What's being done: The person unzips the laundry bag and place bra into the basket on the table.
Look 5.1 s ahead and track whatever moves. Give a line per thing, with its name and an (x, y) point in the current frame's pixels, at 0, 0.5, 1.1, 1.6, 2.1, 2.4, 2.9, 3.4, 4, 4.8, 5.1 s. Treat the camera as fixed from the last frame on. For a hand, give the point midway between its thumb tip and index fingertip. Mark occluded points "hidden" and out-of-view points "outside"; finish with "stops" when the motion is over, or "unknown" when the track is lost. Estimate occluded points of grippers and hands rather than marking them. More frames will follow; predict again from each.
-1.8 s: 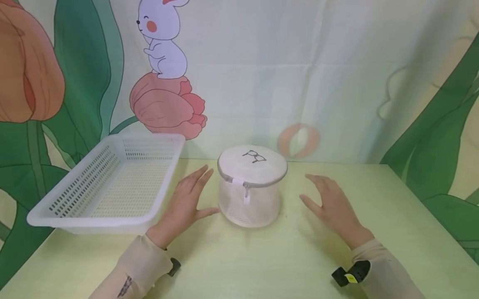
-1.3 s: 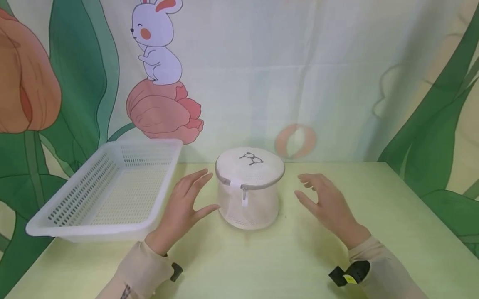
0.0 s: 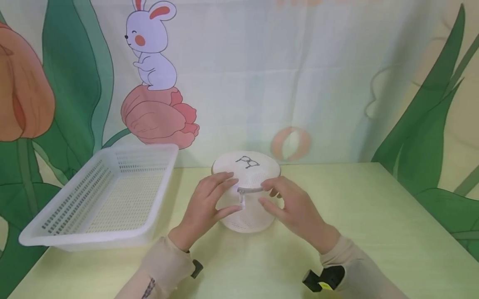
right hand: (261, 191) (255, 193) (254, 195) (252, 199) (253, 199) stops

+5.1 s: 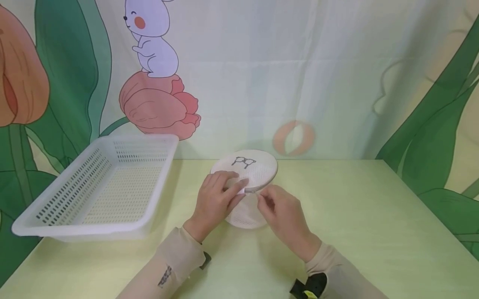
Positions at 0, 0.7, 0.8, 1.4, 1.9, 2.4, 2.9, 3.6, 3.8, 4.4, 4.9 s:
left hand: (246, 183) (244, 182) (244, 182) (242, 182) (242, 182) (239, 180) (236, 181) (232, 179) (232, 178) (228, 177) (226, 175)

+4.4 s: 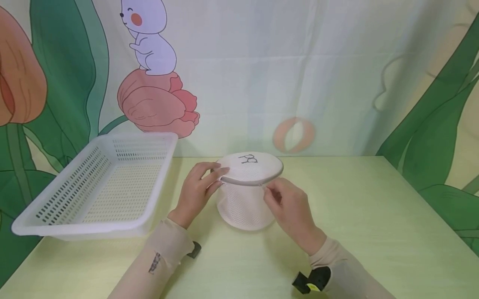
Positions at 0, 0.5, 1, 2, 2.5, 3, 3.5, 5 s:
left hand: (227, 175) (225, 173) (228, 172) (247, 182) (250, 184) (250, 184) (249, 185) (246, 184)
right hand: (266, 188) (265, 188) (264, 188) (261, 189) (260, 191) (259, 191) (256, 194) (256, 195)

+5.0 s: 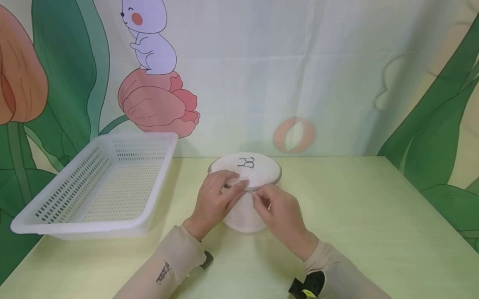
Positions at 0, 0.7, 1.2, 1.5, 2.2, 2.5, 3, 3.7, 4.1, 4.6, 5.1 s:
left hand: (246, 184) (245, 184) (243, 183) (242, 183) (241, 182) (240, 182) (238, 181) (235, 179) (233, 178) (231, 176) (229, 176)

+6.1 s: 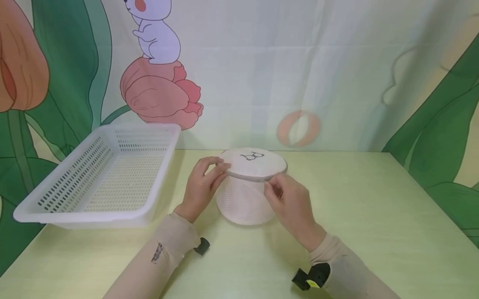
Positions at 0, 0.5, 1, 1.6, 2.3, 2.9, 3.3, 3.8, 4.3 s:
left hand: (230, 169) (228, 168) (227, 168) (230, 167) (244, 172) (254, 178) stops

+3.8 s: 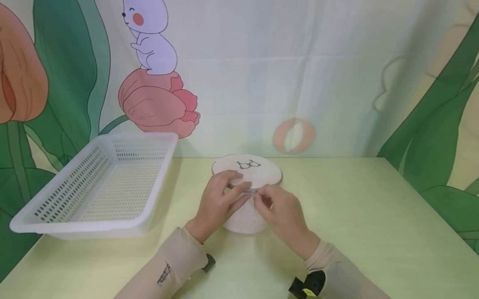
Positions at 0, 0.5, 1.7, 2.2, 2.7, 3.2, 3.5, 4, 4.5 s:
left hand: (250, 187) (248, 187) (243, 184) (242, 184) (240, 183) (236, 182) (235, 181) stops

